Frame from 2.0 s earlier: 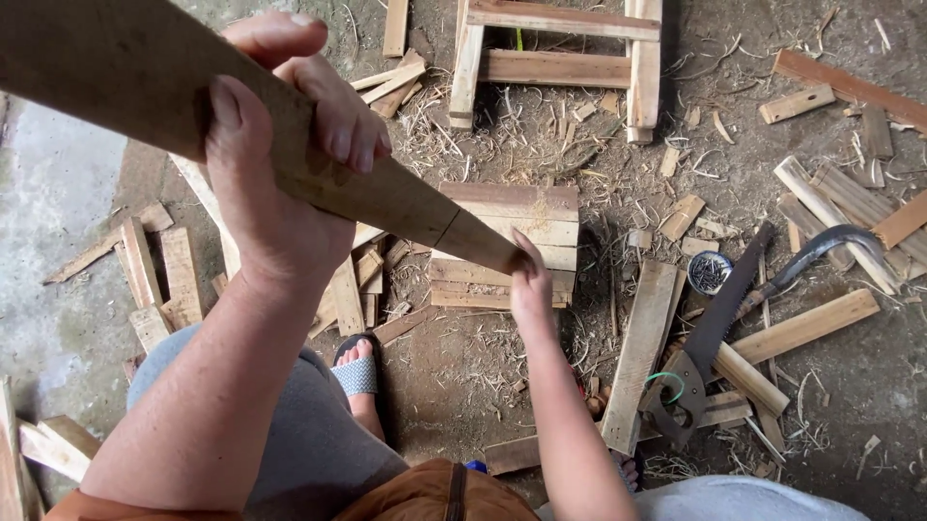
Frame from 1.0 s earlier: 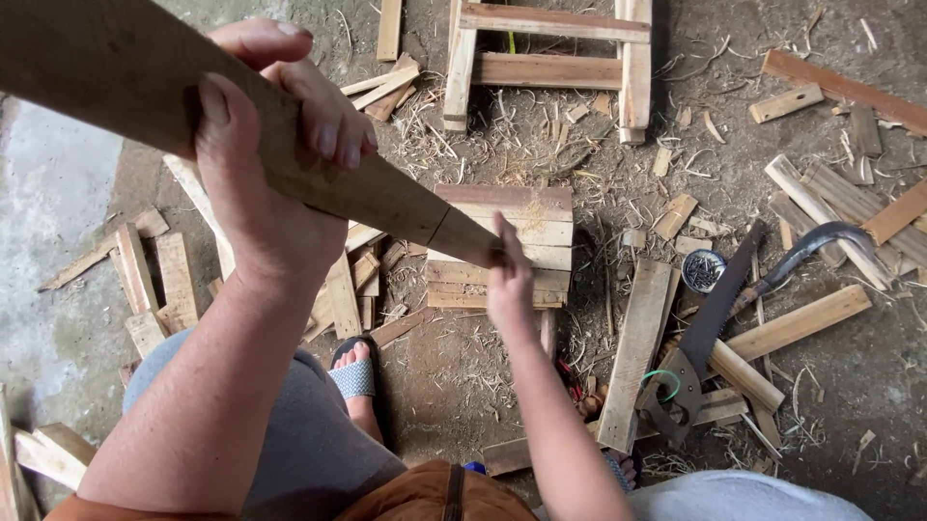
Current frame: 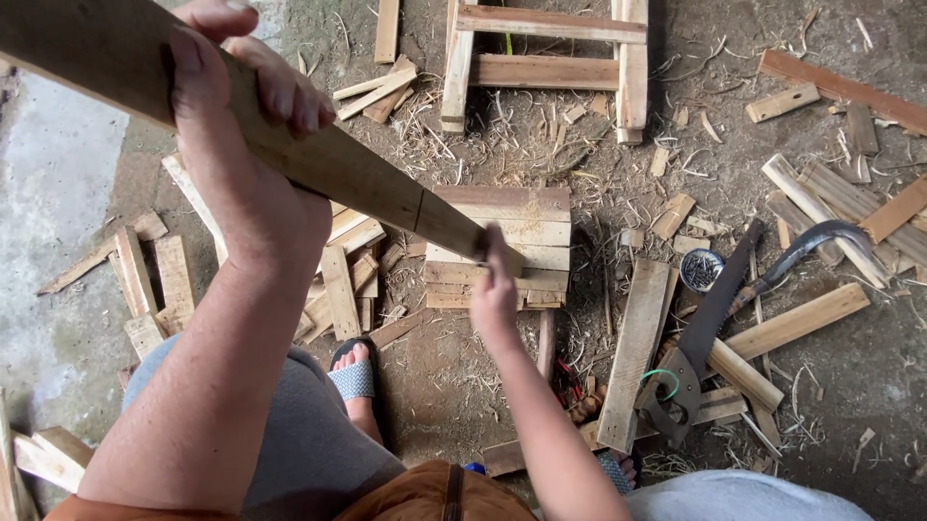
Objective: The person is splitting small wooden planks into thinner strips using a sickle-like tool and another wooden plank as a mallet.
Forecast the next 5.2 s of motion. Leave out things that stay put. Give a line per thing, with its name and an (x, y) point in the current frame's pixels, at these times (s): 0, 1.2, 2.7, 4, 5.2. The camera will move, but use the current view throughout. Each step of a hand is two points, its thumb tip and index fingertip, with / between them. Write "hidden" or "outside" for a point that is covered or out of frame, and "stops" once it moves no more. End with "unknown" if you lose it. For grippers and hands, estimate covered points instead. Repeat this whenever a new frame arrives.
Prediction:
small piece of sandpaper: (485, 246) (533, 261) (512, 262) (473, 241) (514, 269)
left hand: (188, 55)/(241, 35) (177, 41)/outside (150, 151)/(327, 106) (258, 54)/(252, 31) (282, 97)/(309, 11)
right hand: (483, 268)/(497, 221) (534, 281)/(531, 264) (504, 282)/(507, 239) (472, 275)/(475, 228) (507, 264)/(519, 240)

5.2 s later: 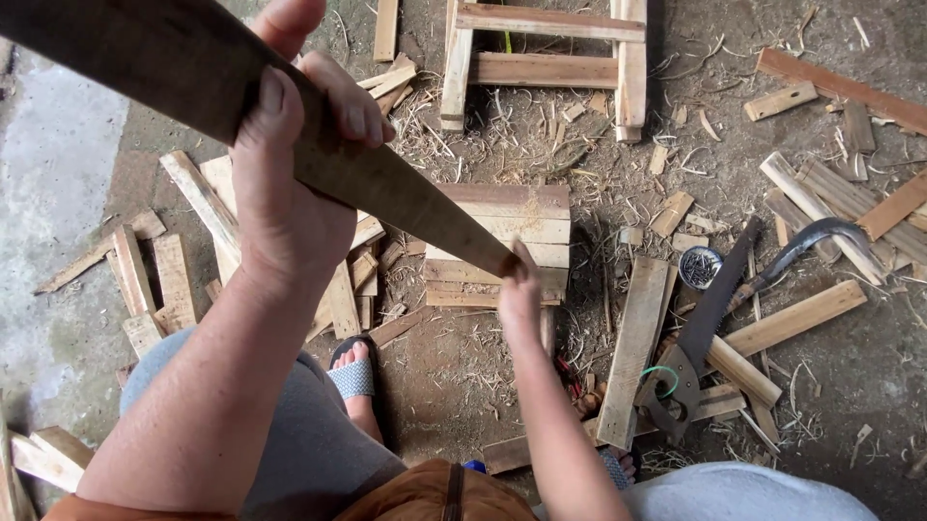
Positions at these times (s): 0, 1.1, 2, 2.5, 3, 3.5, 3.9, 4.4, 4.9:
long wooden plank: (345, 166) (348, 160) (367, 119) (369, 108) (371, 114) (363, 100) (367, 102) (365, 118) (359, 140)
small piece of sandpaper: (513, 266) (512, 266) (474, 224) (485, 226) (489, 226) (489, 222) (508, 243) (514, 254) (503, 253)
left hand: (285, 91)/(311, 5) (270, 74)/(305, 1) (350, 113)/(319, 53) (391, 151)/(347, 80) (403, 161)/(368, 95) (388, 132)/(353, 66) (367, 120)/(346, 69) (331, 88)/(277, 11) (319, 85)/(266, 25)
right hand: (506, 262)/(518, 237) (505, 271)/(520, 233) (470, 263)/(480, 193) (476, 251)/(490, 182) (475, 257)/(493, 175) (482, 259)/(496, 178) (498, 255)/(511, 206) (514, 271)/(519, 228) (495, 268)/(515, 219)

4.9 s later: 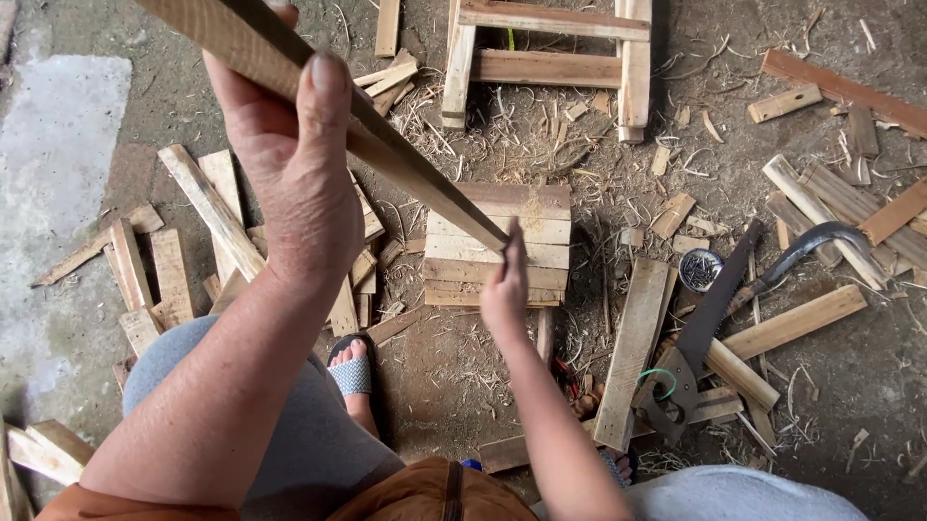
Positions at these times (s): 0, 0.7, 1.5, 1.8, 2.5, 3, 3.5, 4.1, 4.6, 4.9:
long wooden plank: (369, 133) (348, 149) (342, 164) (354, 167) (354, 148) (351, 143) (351, 146) (321, 146) stops
small piece of sandpaper: (507, 249) (532, 261) (553, 255) (487, 234) (499, 245) (479, 234) (484, 235) (507, 257) (529, 272) (471, 250)
left hand: (330, 76)/(277, 14) (293, 61)/outside (213, 84)/(299, 16) (262, 118)/(369, 89) (250, 80)/(322, 72) (252, 77)/(329, 72) (258, 83)/(321, 52) (188, 64)/(180, 14) (220, 47)/(193, 12) (242, 40)/(202, 6)
right hand: (498, 264)/(519, 215) (537, 285)/(542, 257) (548, 282)/(559, 249) (483, 248)/(487, 189) (492, 261)/(511, 210) (475, 264)/(487, 204) (476, 262)/(490, 201) (498, 265)/(504, 215) (525, 290)/(539, 247) (467, 272)/(476, 217)

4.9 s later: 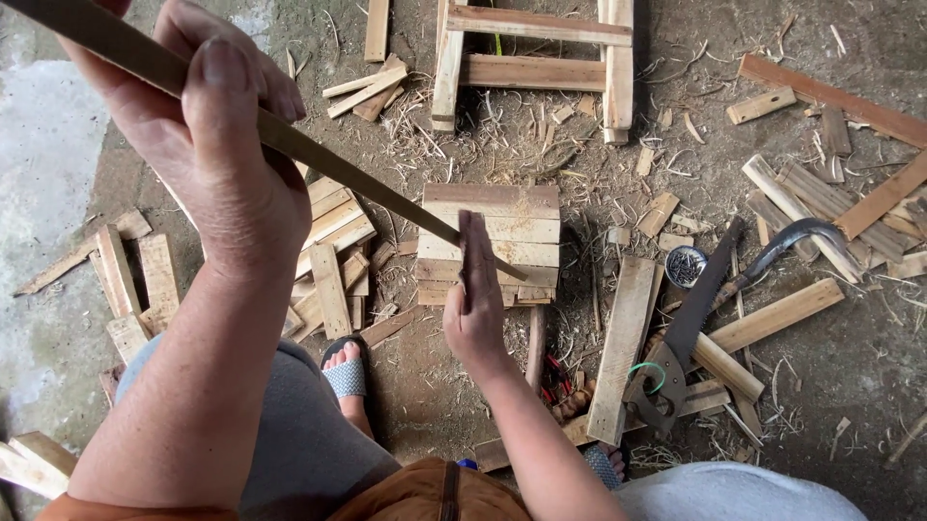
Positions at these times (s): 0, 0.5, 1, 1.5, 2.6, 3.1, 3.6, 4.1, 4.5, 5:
long wooden plank: (311, 153) (324, 157) (324, 157) (316, 155) (354, 178) (357, 179) (352, 178) (345, 174) stops
small piece of sandpaper: (463, 253) (504, 270) (507, 274) (513, 277) (469, 238) (481, 245) (480, 245) (491, 254) (510, 272) (509, 267)
left hand: (235, 48)/(196, 15) (246, 42)/(249, 59) (220, 37)/(230, 15) (200, 35)/(226, 16) (297, 80)/(317, 65) (303, 88)/(321, 68) (293, 87)/(309, 64) (269, 73)/(293, 61) (255, 70)/(278, 55) (256, 72)/(280, 51)
right hand: (460, 275)/(468, 220) (501, 292)/(509, 253) (502, 290)/(512, 252) (517, 291)/(510, 263) (465, 257)/(475, 201) (479, 255)/(490, 205) (477, 262)/(490, 211) (492, 277)/(502, 223) (512, 289)/(514, 263) (506, 282)/(510, 244)

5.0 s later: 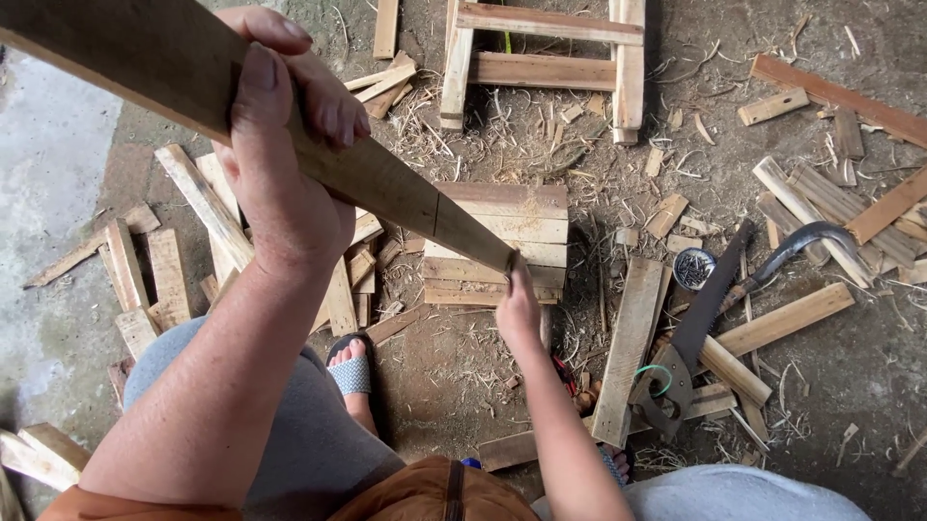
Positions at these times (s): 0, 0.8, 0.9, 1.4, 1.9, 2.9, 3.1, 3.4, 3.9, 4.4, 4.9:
long wooden plank: (348, 166) (351, 167) (348, 171) (351, 169) (353, 171) (358, 177) (354, 174) (360, 180) stops
small piece of sandpaper: (511, 266) (446, 240) (460, 250) (460, 249) (460, 249) (457, 247) (516, 263) (467, 245) (458, 250) (480, 250) (476, 247)
left hand: (265, 67)/(290, 46) (263, 63)/(286, 49) (256, 65)/(279, 50) (258, 61)/(282, 46) (263, 63)/(284, 45) (310, 98)/(307, 63) (303, 99)/(301, 58) (312, 101)/(309, 65) (310, 108)/(307, 74) (329, 143)/(355, 63) (322, 138)/(348, 32)
right hand: (509, 282)/(513, 243) (451, 269)/(451, 224) (459, 269)/(468, 230) (456, 265)/(467, 233) (459, 260)/(473, 225) (459, 255)/(465, 217) (515, 285)/(522, 240) (467, 267)/(475, 223) (459, 262)/(465, 221) (478, 262)/(491, 209) (468, 259)/(485, 208)

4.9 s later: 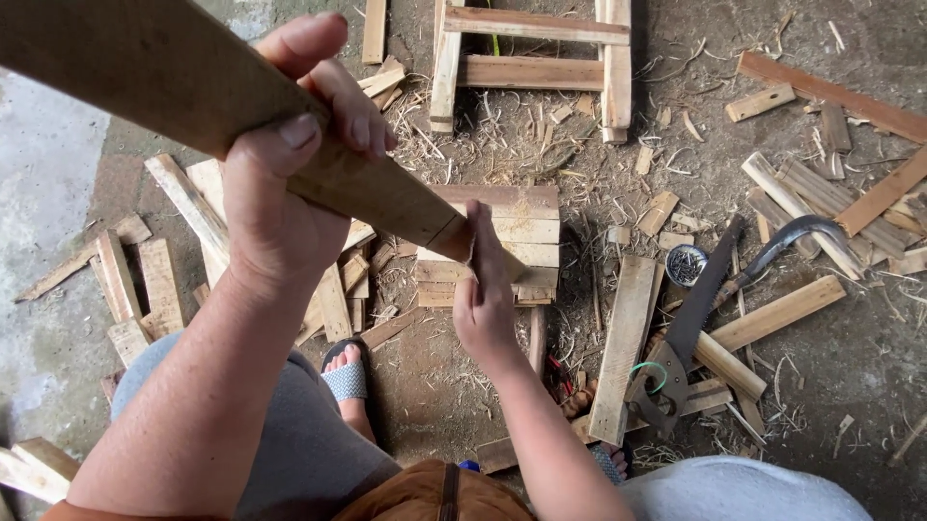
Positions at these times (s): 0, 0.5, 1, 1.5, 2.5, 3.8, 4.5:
long wooden plank: (352, 179) (351, 178) (352, 178) (331, 153) (326, 167) (343, 170) (337, 167)
small piece of sandpaper: (471, 246) (476, 247) (476, 245) (495, 252) (472, 245) (443, 240) (467, 249)
left hand: (310, 137)/(335, 31) (315, 131)/(338, 22) (313, 131)/(338, 24) (215, 66)/(288, 46) (148, 125)/(311, 86) (272, 74)/(247, 55) (258, 67)/(236, 52)
right hand: (463, 258)/(479, 207) (471, 264)/(481, 209) (467, 260)/(475, 204) (493, 263)/(494, 221) (465, 268)/(469, 205) (442, 279)/(450, 224) (467, 269)/(480, 224)

